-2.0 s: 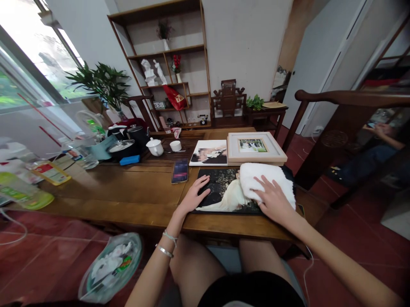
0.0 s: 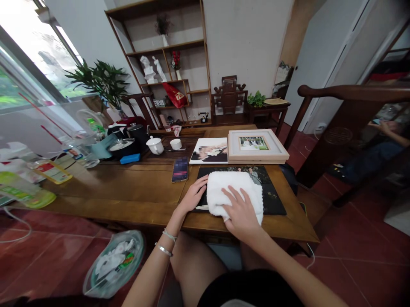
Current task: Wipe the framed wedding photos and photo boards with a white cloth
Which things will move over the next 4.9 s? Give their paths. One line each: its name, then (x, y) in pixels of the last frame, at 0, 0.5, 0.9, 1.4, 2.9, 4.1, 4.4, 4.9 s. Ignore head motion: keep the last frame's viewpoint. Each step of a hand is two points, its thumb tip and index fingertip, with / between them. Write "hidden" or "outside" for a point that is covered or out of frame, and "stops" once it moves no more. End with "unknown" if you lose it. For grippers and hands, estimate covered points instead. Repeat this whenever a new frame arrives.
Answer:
white folded cloth: (234, 194) (242, 187) (258, 192) (232, 192) (237, 194) (230, 172) (214, 167) (255, 181)
right hand: (225, 216)/(221, 208) (232, 207)/(227, 198) (261, 214)/(248, 208) (226, 216)/(220, 206) (234, 217)/(226, 209) (227, 177)/(220, 174) (212, 168)/(205, 166) (244, 182)/(244, 182)

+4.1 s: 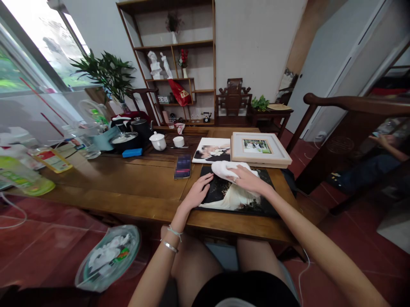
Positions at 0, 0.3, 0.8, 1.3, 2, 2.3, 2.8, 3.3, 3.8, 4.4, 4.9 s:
white folded cloth: (233, 172) (217, 167) (257, 183) (237, 208) (237, 200) (253, 181) (239, 204) (244, 183) (260, 180) (254, 188) (266, 200)
right hand: (229, 177)/(223, 174) (215, 168)/(209, 165) (247, 184)/(246, 183) (230, 227)/(216, 218) (234, 217)/(219, 214) (250, 190)/(233, 186) (237, 224)/(221, 219) (238, 200)/(226, 191) (254, 194)/(243, 185) (253, 208)/(239, 198) (264, 223)/(248, 212)

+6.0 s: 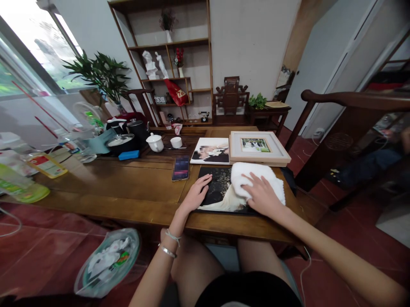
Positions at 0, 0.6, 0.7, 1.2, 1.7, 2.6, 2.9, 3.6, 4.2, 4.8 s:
white folded cloth: (257, 182) (244, 199) (257, 192) (243, 197) (279, 195) (236, 179) (238, 174) (229, 171) (252, 179) (238, 204)
right hand: (250, 199)/(239, 189) (244, 226)/(230, 217) (255, 214)/(240, 204) (236, 221)/(225, 208) (277, 214)/(263, 205) (231, 194)/(222, 186) (232, 183)/(226, 178) (218, 173)/(216, 172) (241, 188)/(237, 183) (233, 227)/(217, 215)

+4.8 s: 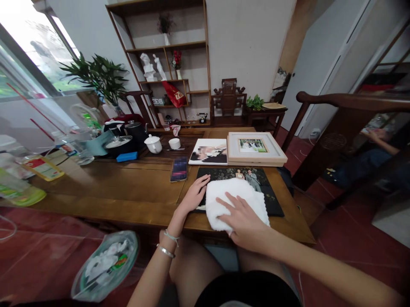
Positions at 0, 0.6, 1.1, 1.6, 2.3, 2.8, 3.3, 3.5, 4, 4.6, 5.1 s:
white folded cloth: (236, 204) (232, 195) (258, 180) (245, 188) (238, 195) (264, 197) (244, 198) (269, 190) (237, 193) (233, 199) (232, 174)
right hand: (230, 227)/(215, 215) (226, 217)/(213, 206) (250, 195)/(239, 184) (249, 208)/(237, 202) (239, 216)/(225, 208) (250, 215)/(240, 202) (235, 218)/(225, 206) (258, 204)/(249, 193) (237, 213)/(221, 204) (225, 221)/(213, 208) (222, 184)/(217, 178)

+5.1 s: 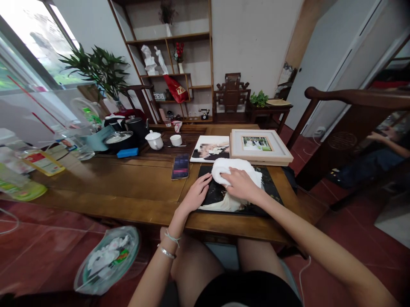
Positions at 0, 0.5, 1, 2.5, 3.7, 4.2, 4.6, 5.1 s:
white folded cloth: (236, 173) (226, 170) (268, 181) (240, 186) (244, 188) (242, 189) (236, 188) (259, 181)
right hand: (225, 183)/(219, 176) (221, 179)/(216, 176) (263, 194)/(255, 188) (227, 206)/(219, 193) (236, 207)/(225, 195) (236, 206)/(224, 195) (226, 208)/(217, 195) (252, 194)/(243, 185)

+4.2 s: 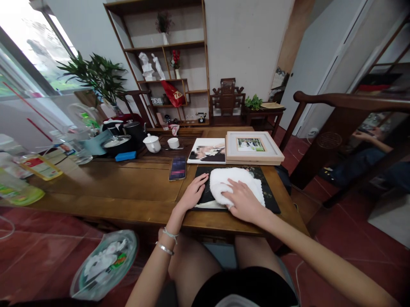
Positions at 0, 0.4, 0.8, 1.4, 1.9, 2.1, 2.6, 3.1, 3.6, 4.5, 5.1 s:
white folded cloth: (236, 187) (231, 187) (253, 179) (243, 189) (230, 190) (235, 189) (237, 189) (253, 178) (229, 201) (237, 201) (261, 185)
right hand: (231, 204)/(220, 193) (221, 205)/(213, 194) (246, 192)/(237, 183) (238, 207)/(225, 196) (221, 208)/(211, 198) (230, 208)/(217, 198) (230, 207)/(219, 196) (245, 191)/(236, 181) (220, 224)/(210, 213) (231, 227)/(219, 216) (250, 198)/(242, 188)

